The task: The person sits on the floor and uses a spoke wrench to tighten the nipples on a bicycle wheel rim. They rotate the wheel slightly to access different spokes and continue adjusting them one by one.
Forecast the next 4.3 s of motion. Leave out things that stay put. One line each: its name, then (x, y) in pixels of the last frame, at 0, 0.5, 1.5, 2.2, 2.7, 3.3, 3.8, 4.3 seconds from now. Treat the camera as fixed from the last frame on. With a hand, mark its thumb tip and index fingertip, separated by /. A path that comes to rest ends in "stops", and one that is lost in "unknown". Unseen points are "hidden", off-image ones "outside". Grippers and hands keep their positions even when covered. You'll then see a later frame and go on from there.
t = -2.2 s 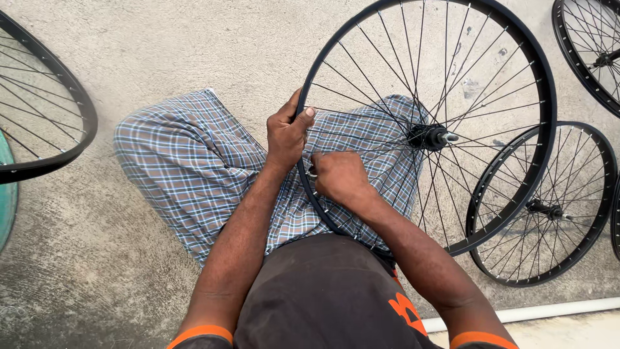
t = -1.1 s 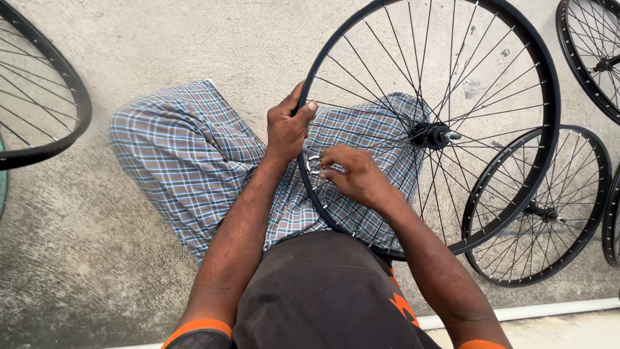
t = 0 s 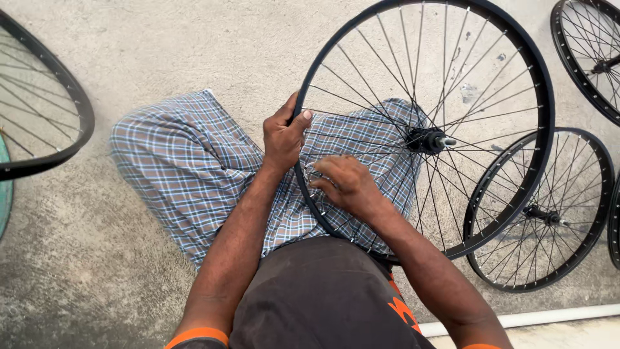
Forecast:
round metal spoke wrench: (315, 174) (315, 172) (318, 177) (312, 174) (320, 170) (329, 150) (326, 174) (335, 179)
left hand: (310, 112)/(303, 88) (313, 114)/(307, 92) (311, 111)/(307, 90) (309, 110)/(305, 90) (315, 106)/(309, 84) (316, 101)/(310, 79) (314, 108)/(310, 86) (320, 110)/(314, 86)
right hand: (312, 183)/(314, 172) (319, 188)/(318, 177) (311, 179)/(313, 160) (322, 174)/(320, 171) (312, 179)/(310, 157) (329, 163)/(330, 155) (323, 187)/(320, 179) (325, 181)/(325, 173)

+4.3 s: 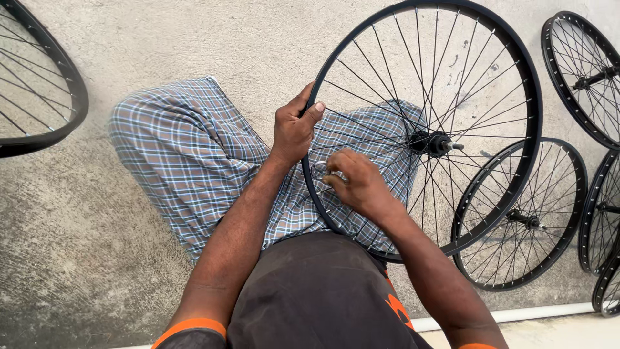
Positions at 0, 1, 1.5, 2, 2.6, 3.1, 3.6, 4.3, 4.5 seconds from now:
round metal spoke wrench: (333, 175) (325, 171) (319, 165) (326, 171) (318, 169) (321, 168) (314, 170) (318, 164) (307, 163)
right hand: (323, 177)/(324, 169) (322, 176)/(320, 165) (315, 177)/(313, 156) (318, 182)/(323, 180) (322, 173)/(324, 167) (310, 181)/(314, 158) (314, 177)/(316, 164) (324, 164)/(318, 160) (311, 167)/(310, 162)

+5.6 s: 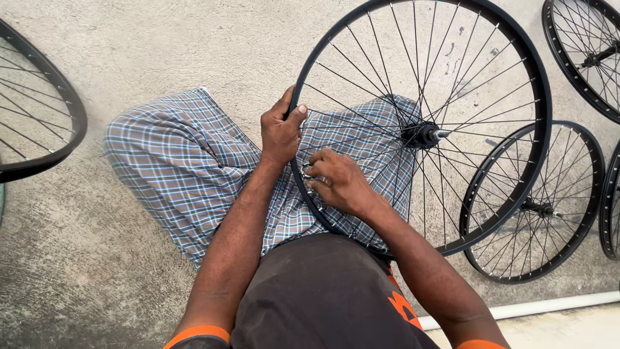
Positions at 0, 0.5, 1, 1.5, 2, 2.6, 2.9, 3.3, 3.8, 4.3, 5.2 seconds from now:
round metal spoke wrench: (308, 172) (312, 172) (311, 170) (316, 169) (312, 169) (319, 166) (315, 168) (318, 144) (302, 164) (309, 165) (313, 160)
left hand: (305, 106)/(299, 85) (308, 107)/(301, 85) (309, 107)/(302, 83) (309, 106)/(302, 83) (305, 106)/(299, 84) (309, 106)/(302, 83) (307, 107)/(301, 85) (306, 87)/(302, 69) (302, 104)/(297, 83) (281, 98)/(296, 88) (310, 105)/(298, 76)
right hand: (311, 180)/(312, 170) (316, 186)/(315, 169) (318, 172)/(318, 165) (312, 182)/(314, 163) (313, 176)/(316, 165) (320, 165)/(322, 164) (312, 176)/(312, 164) (323, 152)/(323, 148) (305, 164)/(304, 159) (308, 174)/(305, 168) (317, 176)/(314, 167)

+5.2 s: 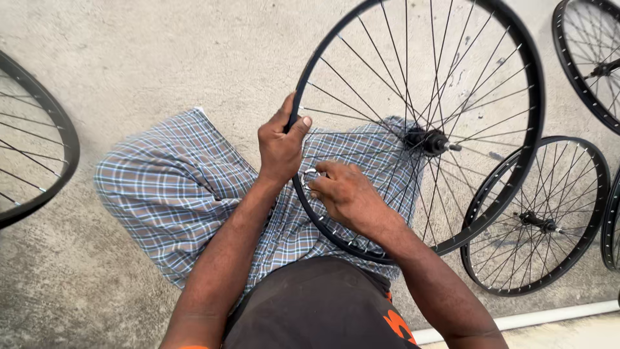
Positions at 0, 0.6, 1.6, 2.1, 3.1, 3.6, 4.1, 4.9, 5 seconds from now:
black spoked bicycle wheel: (423, 137) (402, 129) (409, 131) (409, 128) (406, 129) (410, 130) (418, 134) (417, 138) (422, 140)
round metal spoke wrench: (312, 176) (293, 190) (310, 179) (302, 179) (298, 176) (306, 182) (319, 175) (301, 195) (306, 195)
left hand: (309, 118)/(296, 89) (271, 125)/(259, 103) (295, 120)/(284, 94) (291, 117)/(280, 93) (289, 120)/(277, 92) (298, 121)/(285, 93) (303, 111)/(292, 80) (288, 118)/(277, 90) (294, 117)/(284, 90)
right hand: (315, 193)/(312, 184) (290, 202)/(286, 182) (303, 188)/(302, 169) (308, 172)/(306, 170) (305, 174)/(302, 171) (303, 182)/(306, 177) (317, 188)/(319, 180) (302, 202)/(298, 190) (307, 206)/(304, 193)

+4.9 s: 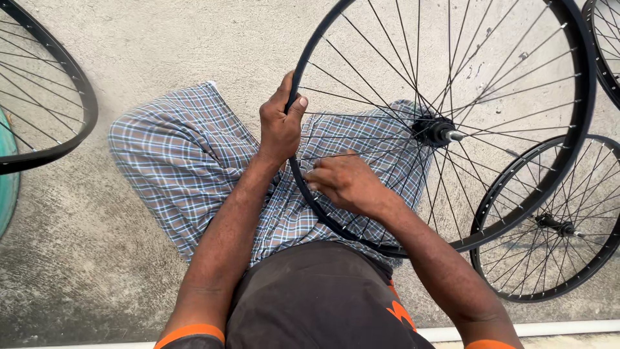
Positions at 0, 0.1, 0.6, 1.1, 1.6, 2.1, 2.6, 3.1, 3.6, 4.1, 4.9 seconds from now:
round metal spoke wrench: (312, 178) (317, 178) (318, 174) (318, 173) (309, 157) (318, 163) (313, 157) (300, 166) (314, 165) (316, 164) (321, 162)
left hand: (304, 100)/(295, 71) (310, 99)/(302, 71) (313, 98)/(305, 69) (313, 96)/(306, 68) (312, 100)/(302, 71) (313, 91)/(314, 70) (309, 95)/(300, 70) (300, 101)/(294, 78) (312, 102)/(306, 78) (316, 101)/(310, 77) (317, 99)/(312, 75)
right hand: (313, 185)/(310, 173) (318, 189)/(315, 176) (325, 185)/(324, 175) (325, 189)/(324, 179) (311, 165)/(315, 156) (322, 162)/(331, 164) (313, 171)/(311, 151) (312, 165)/(311, 163) (315, 171)/(317, 167) (319, 168)/(317, 158) (322, 173)/(328, 164)

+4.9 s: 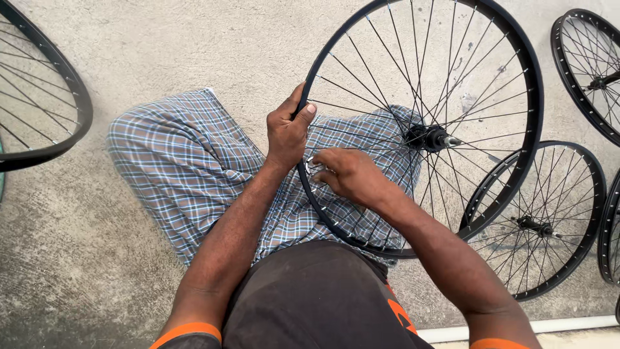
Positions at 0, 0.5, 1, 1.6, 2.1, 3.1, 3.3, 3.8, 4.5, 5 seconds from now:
round metal spoke wrench: (315, 168) (313, 167) (317, 167) (309, 166) (329, 160) (317, 165) (313, 167) (307, 166) (316, 164) (312, 169)
left hand: (311, 107)/(306, 83) (313, 104)/(307, 81) (312, 105)/(306, 80) (311, 105)/(304, 79) (307, 109)/(301, 86) (312, 105)/(309, 82) (299, 101)/(303, 84) (296, 102)/(299, 85) (291, 105)/(292, 88) (305, 102)/(302, 83)
right hand: (316, 178)/(322, 169) (311, 169)/(306, 156) (309, 176)/(315, 159) (316, 164)/(319, 165) (336, 166)/(334, 162) (319, 177)/(318, 170) (315, 172)/(318, 160) (306, 176)/(301, 158) (319, 170)/(317, 164) (311, 178)/(313, 170)

